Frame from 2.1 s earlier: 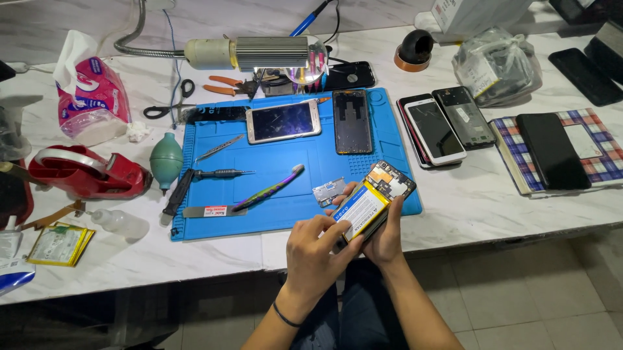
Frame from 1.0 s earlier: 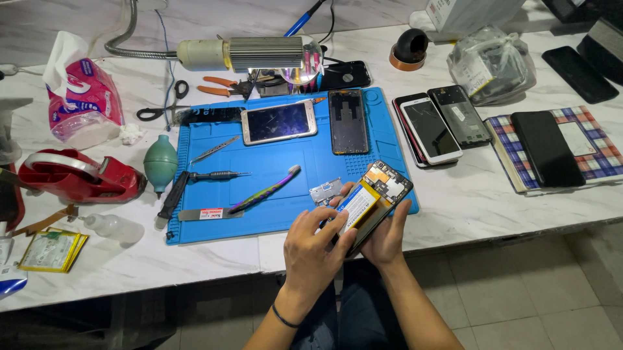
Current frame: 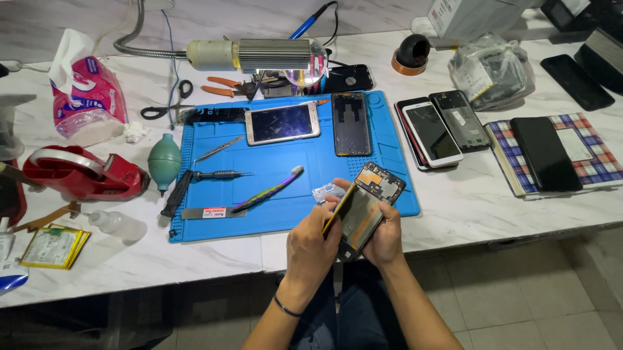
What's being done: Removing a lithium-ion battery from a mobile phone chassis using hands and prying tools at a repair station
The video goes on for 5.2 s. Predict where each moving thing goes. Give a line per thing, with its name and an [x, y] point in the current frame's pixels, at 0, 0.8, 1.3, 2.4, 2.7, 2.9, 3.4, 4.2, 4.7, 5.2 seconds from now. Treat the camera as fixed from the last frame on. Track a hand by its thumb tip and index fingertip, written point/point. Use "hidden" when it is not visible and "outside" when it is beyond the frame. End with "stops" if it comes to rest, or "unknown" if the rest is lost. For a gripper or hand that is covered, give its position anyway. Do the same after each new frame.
yellow-edged battery with white and blue label: [339, 208] [335, 206] [313, 194] [295, 231] [294, 233] [292, 221] [297, 223] [355, 211] stops
left hand: [337, 218]/[331, 223] [337, 213]/[335, 213] [325, 206]/[311, 200] [280, 225]/[318, 193] [308, 236]/[314, 198] [308, 226]/[310, 200] [304, 239]/[299, 210] [354, 225]/[356, 208] [355, 216]/[354, 200] [364, 225]/[357, 200]
right hand: [382, 201]/[339, 182] [369, 202]/[347, 190] [357, 208]/[348, 186] [373, 206]/[343, 187] [355, 216]/[348, 187] [361, 222]/[345, 188] [377, 228]/[348, 187] [361, 223]/[353, 190] [360, 228]/[354, 190] [368, 226]/[359, 185]

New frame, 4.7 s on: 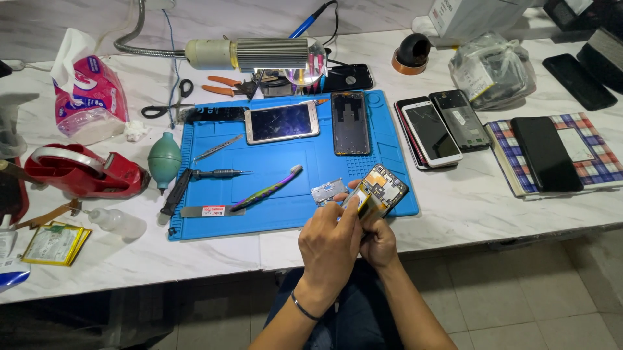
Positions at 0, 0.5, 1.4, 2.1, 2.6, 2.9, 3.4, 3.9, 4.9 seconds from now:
open black phone chassis: [372, 203] [372, 204] [374, 207] [369, 212] [362, 214] [361, 214] [357, 215] [351, 221] [347, 226]
yellow-edged battery with white and blue label: [358, 206] [359, 208] [365, 214] [364, 218] [358, 220] [358, 221] [355, 221] [350, 230] [346, 234]
left hand: [354, 213]/[354, 197] [363, 223]/[357, 197] [360, 221]/[367, 196] [360, 223]/[345, 181] [343, 195]/[347, 181] [351, 198]/[349, 186] [349, 223]/[342, 188] [364, 200]/[359, 187] [361, 202]/[353, 195]
right hand: [360, 226]/[354, 188] [368, 224]/[360, 183] [379, 227]/[361, 180] [394, 202]/[361, 186] [369, 192]/[344, 185] [370, 199]/[352, 193] [366, 201]/[348, 193] [359, 210]/[342, 199] [354, 212]/[334, 214]

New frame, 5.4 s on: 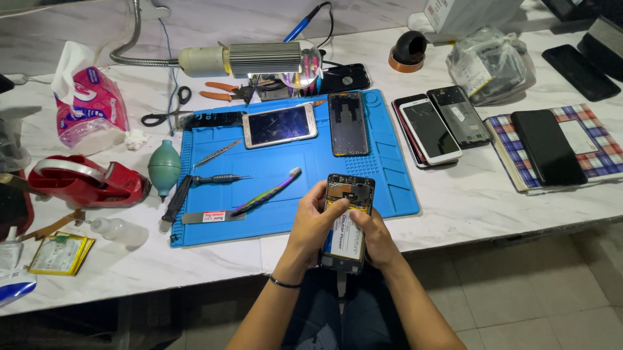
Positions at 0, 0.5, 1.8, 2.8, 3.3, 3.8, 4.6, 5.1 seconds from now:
open black phone chassis: [347, 223] [351, 222] [361, 211] [361, 213] [352, 221] [354, 218] [381, 205] [360, 220]
yellow-edged battery with white and blue label: [346, 231] [352, 234] [358, 217] [357, 220] [350, 230] [350, 228] [375, 209] [360, 226]
small black and silver motherboard cover plate: [326, 193] [326, 193] [326, 193] [326, 193] hidden hidden [327, 192] [314, 173]
left hand: [351, 200]/[348, 187] [349, 224]/[345, 242] [316, 198]/[316, 190] [342, 215]/[319, 175] [362, 201]/[355, 169] [365, 199]/[346, 156] [326, 203]/[314, 188] [307, 183]/[304, 183]
right hand: [353, 210]/[334, 205] [353, 207]/[337, 190] [377, 195]/[350, 180] [370, 199]/[352, 181] [356, 207]/[340, 197] [360, 205]/[346, 195] [397, 197]/[383, 171] [383, 185]/[335, 187]

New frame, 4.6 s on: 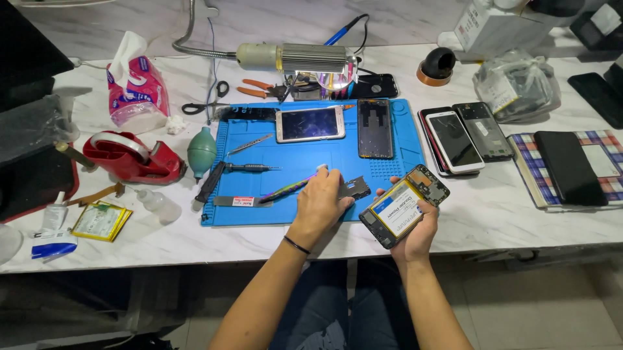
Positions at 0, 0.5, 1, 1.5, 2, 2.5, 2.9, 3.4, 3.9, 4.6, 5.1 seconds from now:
open black phone chassis: [404, 206] [386, 216] [382, 219] [382, 219] [378, 221] [377, 214] [385, 215] [379, 218] [376, 220] stops
yellow-edged battery with white and blue label: [398, 210] [386, 222] [379, 227] [380, 228] [378, 227] [377, 222] [384, 220] [379, 224] [376, 226] [371, 230] [374, 231]
small black and silver motherboard cover plate: [353, 190] [349, 166] [366, 204] [363, 208] [357, 231] [365, 231] [354, 206] [374, 184] [380, 187] stops
left hand: [349, 200]/[339, 185] [339, 177]/[336, 176] [352, 212]/[351, 215] [343, 218]/[345, 218] [352, 210]/[352, 210] [363, 220]/[359, 196] [343, 194]/[339, 184] [354, 175]/[346, 159] [374, 188]/[370, 172] [368, 189]/[367, 173] [366, 189]/[368, 175]
right hand: [421, 199]/[408, 175] [412, 185]/[364, 184] [387, 211]/[378, 192] [376, 213]/[373, 190] [370, 213]/[364, 195] [368, 211]/[369, 192] [399, 188]/[369, 184] [398, 178]/[364, 193] [402, 191]/[373, 181] [395, 200]/[378, 184] [387, 197]/[377, 181]

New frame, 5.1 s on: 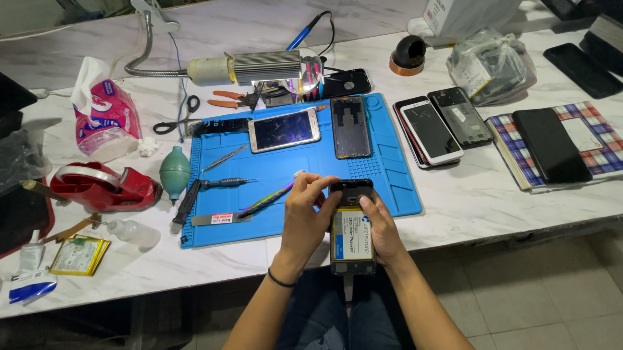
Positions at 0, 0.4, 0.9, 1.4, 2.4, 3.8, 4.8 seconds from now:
open black phone chassis: [352, 227] [352, 227] [352, 228] [356, 222] [354, 211] [346, 174] [341, 176]
yellow-edged battery with white and blue label: [352, 234] [352, 235] [352, 234] [357, 229] [348, 214] [339, 168] [335, 171]
small black and silver motherboard cover plate: [351, 192] [351, 194] [350, 194] [313, 169] [284, 210] stops
left hand: [338, 193]/[338, 178] [338, 194]/[338, 179] [337, 195]/[338, 182] [302, 177]/[298, 167] [310, 227]/[317, 210] [343, 211]/[339, 194] [343, 213]/[334, 199]
right hand: [361, 198]/[351, 182] [356, 208]/[352, 190] [369, 200]/[355, 184] [377, 195]/[348, 182] [370, 206]/[376, 180] [353, 189]/[343, 194] [346, 195]/[339, 194]

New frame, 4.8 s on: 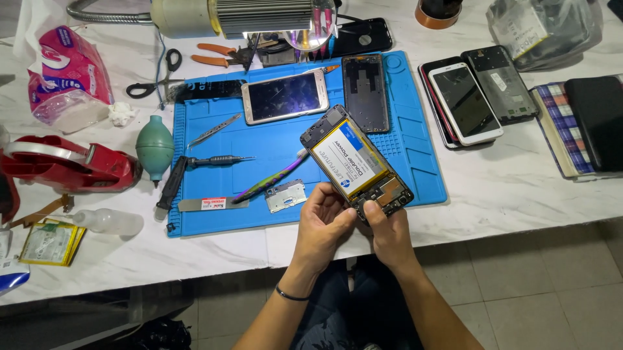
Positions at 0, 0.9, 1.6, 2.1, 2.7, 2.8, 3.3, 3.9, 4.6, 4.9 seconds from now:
right hand: [364, 192]/[353, 187] [362, 193]/[349, 192] [363, 196]/[351, 187] [361, 197]/[352, 188] [361, 195]/[351, 193] [362, 194]/[353, 193] [363, 196]/[354, 188] [358, 208]/[357, 209] [356, 211]/[363, 215] [358, 209]/[365, 216]

